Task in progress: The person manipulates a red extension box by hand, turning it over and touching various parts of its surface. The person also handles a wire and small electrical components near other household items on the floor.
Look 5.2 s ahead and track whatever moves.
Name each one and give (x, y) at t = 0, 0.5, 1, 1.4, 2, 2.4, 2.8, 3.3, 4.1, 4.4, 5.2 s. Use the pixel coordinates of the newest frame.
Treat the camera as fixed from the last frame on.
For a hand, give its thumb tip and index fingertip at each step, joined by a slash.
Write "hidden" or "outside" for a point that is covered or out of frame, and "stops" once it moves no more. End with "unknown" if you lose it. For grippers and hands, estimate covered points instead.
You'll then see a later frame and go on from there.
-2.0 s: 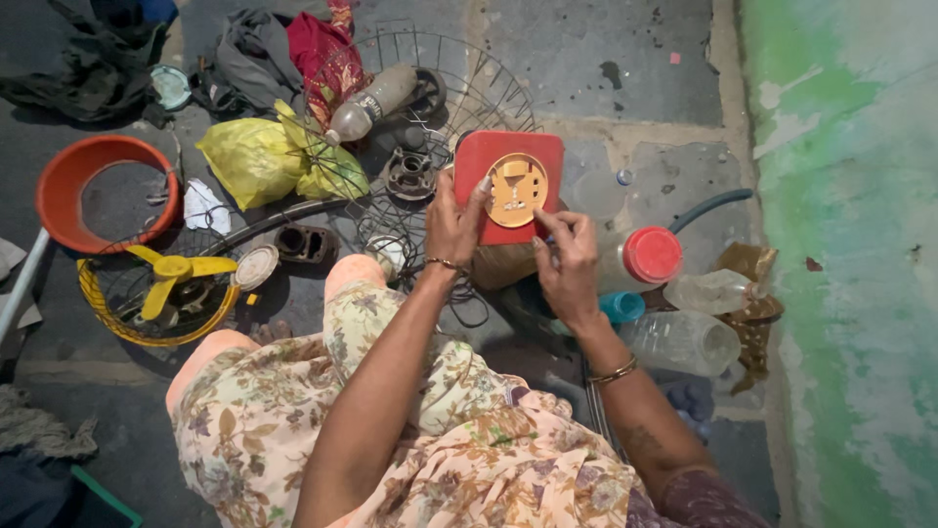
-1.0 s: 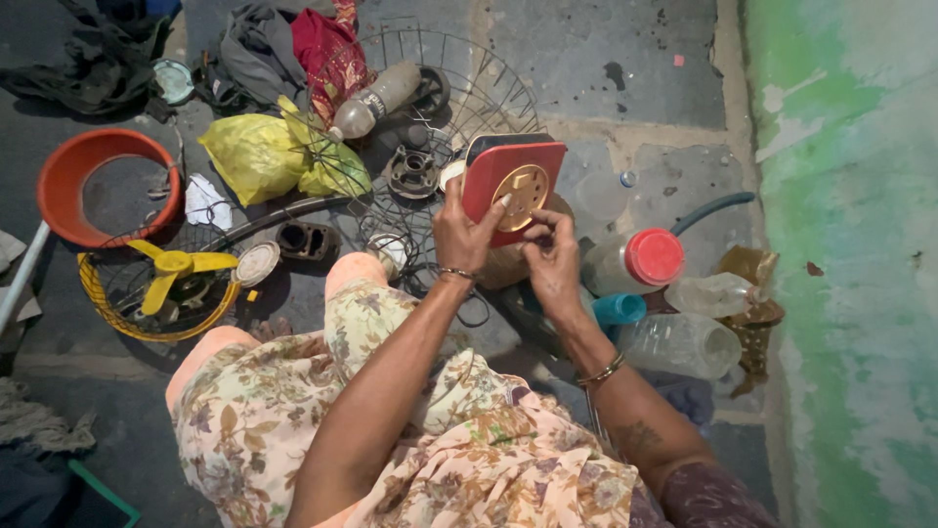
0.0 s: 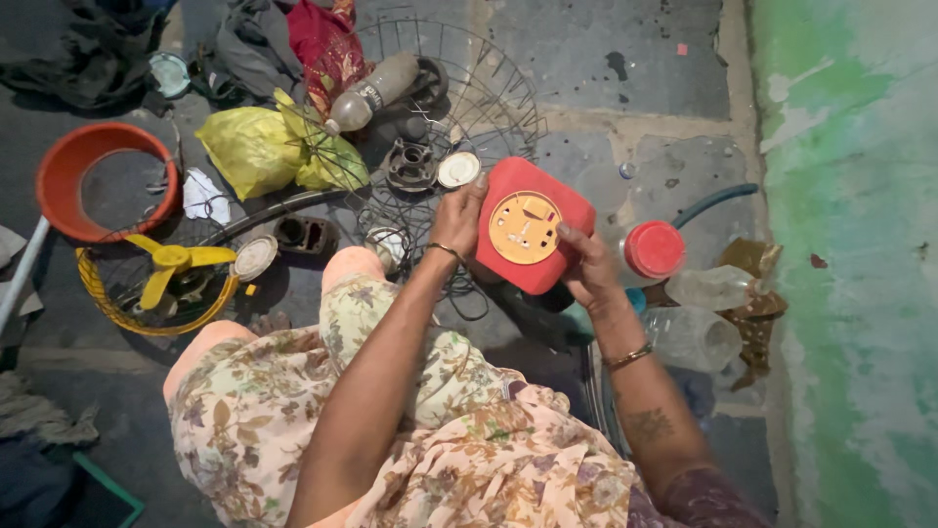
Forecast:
red extension box with yellow socket disc: (531, 224) (531, 227) (539, 239) (536, 219) (517, 178) (513, 175) (504, 174) (515, 183) (469, 146) (479, 160) (467, 157)
left hand: (481, 178)/(486, 194) (475, 173)/(497, 188) (518, 218)/(517, 202) (522, 209)/(495, 182) (494, 179)/(482, 170) (495, 184)/(477, 173) (485, 178)/(468, 164) (509, 192)/(480, 187) (427, 159)/(446, 160) (428, 159)/(448, 148) (400, 159)/(420, 145)
right hand: (564, 227)/(552, 207) (560, 244)/(561, 205) (566, 221)/(561, 193) (587, 182)/(592, 165) (535, 224)/(533, 205) (522, 233)/(511, 201) (532, 204)/(523, 185) (557, 179)/(545, 163) (571, 200)/(569, 174) (559, 213)/(555, 209) (580, 222)/(578, 216)

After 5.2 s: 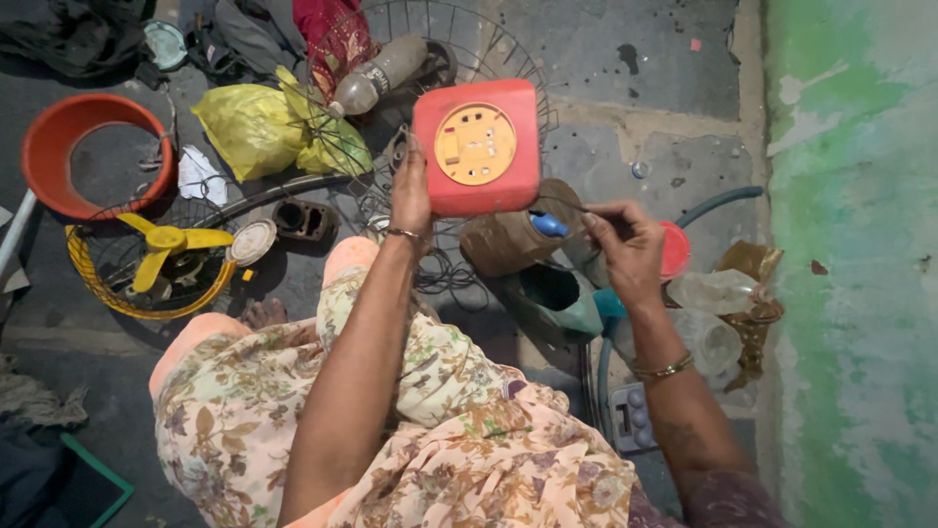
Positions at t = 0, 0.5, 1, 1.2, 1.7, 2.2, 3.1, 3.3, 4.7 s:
red extension box with yellow socket disc: (476, 147) (482, 142) (481, 143) (483, 144) (503, 162) (480, 147) (501, 168) (496, 166) (515, 190)
left hand: (409, 145)/(429, 132) (422, 141)/(418, 108) (426, 143)/(418, 108) (431, 143)/(421, 106) (448, 149)/(441, 114) (424, 145)/(421, 115) (464, 160)/(439, 120) (456, 157)/(432, 118) (493, 171)/(475, 128)
right hand: (589, 217)/(588, 211) (565, 229)/(563, 216) (559, 215)/(557, 209) (556, 215)/(554, 211) (563, 214)/(563, 209) (559, 211)/(557, 204) (548, 200)/(534, 184) (530, 220)/(518, 204) (550, 192)/(539, 172)

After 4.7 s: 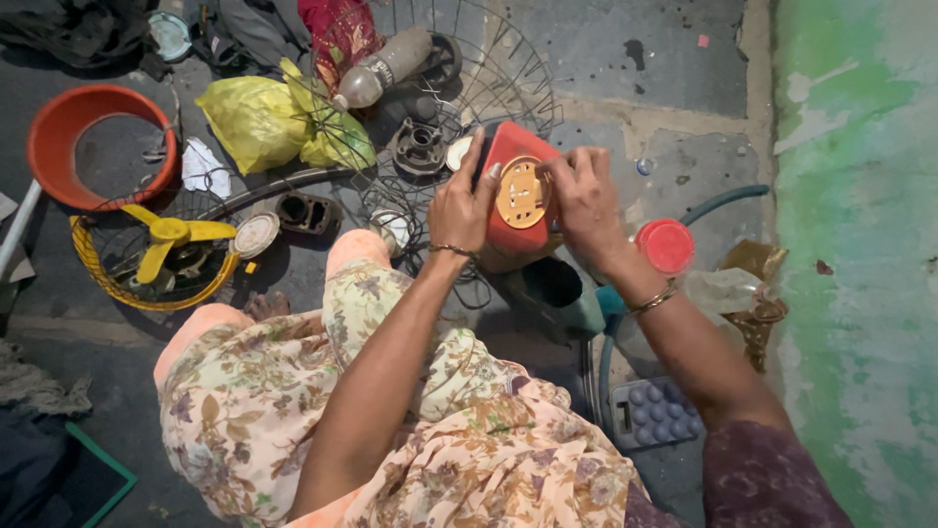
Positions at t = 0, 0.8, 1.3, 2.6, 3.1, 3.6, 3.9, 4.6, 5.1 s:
red extension box with yellow socket disc: (519, 189) (517, 224) (513, 235) (514, 229) (514, 227) (523, 214) (522, 212) (524, 199) (529, 230)
left hand: (497, 170)/(479, 127) (495, 188)/(492, 165) (494, 195)/(501, 176) (495, 190)/(494, 167) (495, 189)/(494, 166) (500, 194)/(475, 181) (506, 192)/(480, 184) (486, 179)/(473, 178) (506, 194)/(493, 196)
right hand: (554, 192)/(544, 171) (564, 249)/(545, 210) (553, 253)/(545, 221) (550, 248)/(545, 219) (546, 254)/(547, 226) (563, 226)/(553, 207) (569, 228)/(556, 210) (521, 268)/(521, 232) (522, 243)/(540, 192)

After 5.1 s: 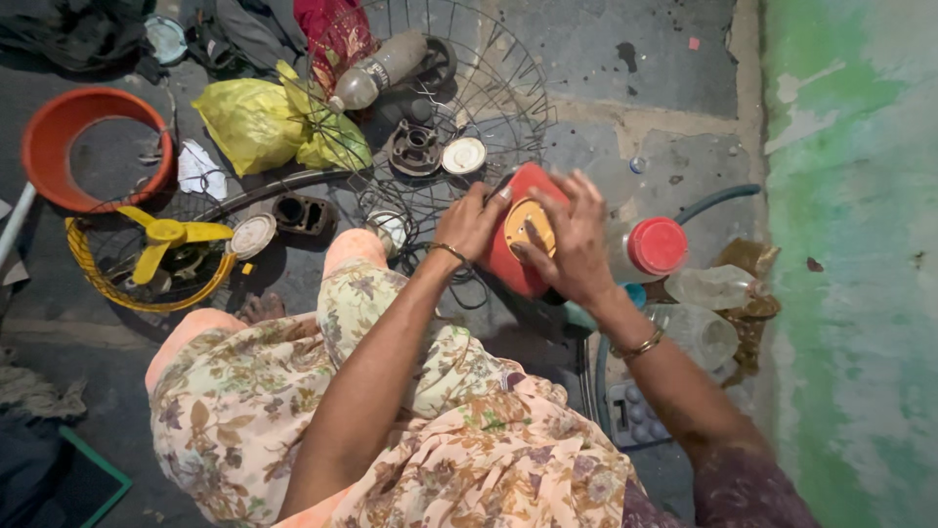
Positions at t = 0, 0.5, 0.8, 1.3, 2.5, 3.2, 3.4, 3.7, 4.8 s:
red extension box with yellow socket disc: (526, 229) (545, 205) (549, 203) (543, 218) (554, 230) (557, 203) (554, 216) (547, 221) (542, 232)
left hand: (503, 194)/(491, 196) (500, 180)/(496, 183) (535, 226)/(498, 143) (511, 250)/(505, 159) (528, 238)/(528, 175) (531, 229)/(510, 205) (529, 233)/(508, 202) (533, 236)/(513, 198) (530, 237)/(509, 205)
right hand: (519, 242)/(537, 191) (559, 250)/(559, 223) (569, 240)/(571, 214) (568, 253)/(575, 213) (573, 264)/(583, 213) (578, 238)/(600, 191) (562, 223)/(596, 161) (547, 220)/(566, 157) (553, 200)/(568, 175)

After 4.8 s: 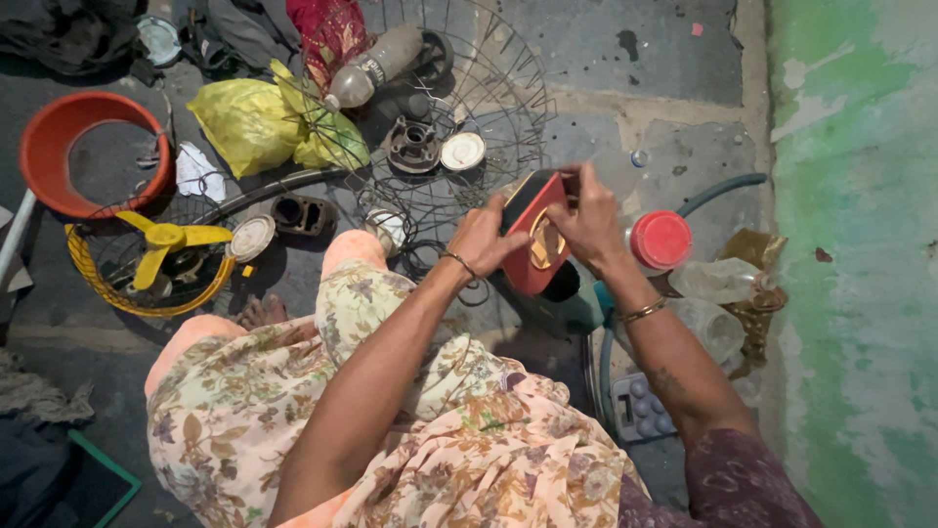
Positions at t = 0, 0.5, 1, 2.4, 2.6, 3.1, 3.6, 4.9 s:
red extension box with yellow socket disc: (539, 232) (537, 229) (537, 233) (497, 189) (500, 196) (493, 186) (494, 190) (502, 168)
left hand: (528, 237)/(506, 205) (515, 213)/(493, 208) (518, 212)/(495, 205) (456, 172)/(461, 182) (460, 177)/(458, 186) (448, 170)/(455, 177) (450, 170)/(452, 180) (461, 158)/(460, 156)
right hand: (550, 199)/(565, 173) (582, 217)/(569, 193) (563, 217)/(552, 200) (547, 185)/(531, 170) (552, 210)/(533, 185) (532, 221)/(520, 162) (531, 216)/(521, 162) (567, 207)/(561, 180)

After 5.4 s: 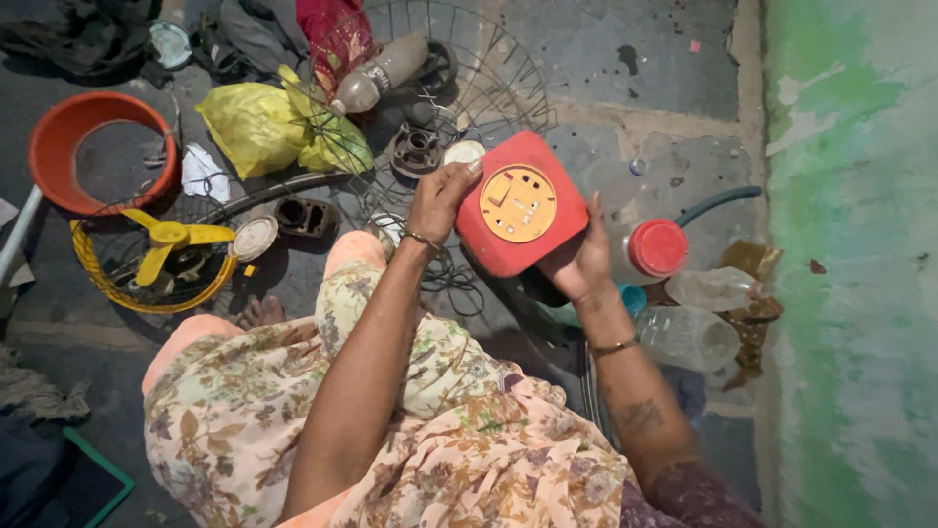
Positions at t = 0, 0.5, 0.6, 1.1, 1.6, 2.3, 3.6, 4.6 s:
red extension box with yellow socket disc: (520, 204) (520, 200) (519, 206) (515, 212) (519, 196) (535, 170) (535, 198) (538, 190)
left hand: (473, 165)/(485, 179) (491, 188)/(462, 144) (523, 240)/(508, 165) (530, 292)/(526, 197) (532, 266)/(532, 201) (551, 239)/(539, 199) (527, 235)/(464, 152) (503, 206)/(489, 154)
right hand: (598, 194)/(541, 181) (545, 228)/(535, 209) (539, 232)/(537, 209) (536, 239)/(538, 212) (551, 222)/(550, 192) (569, 212)/(568, 187) (546, 238)/(569, 214) (555, 233)/(574, 206)

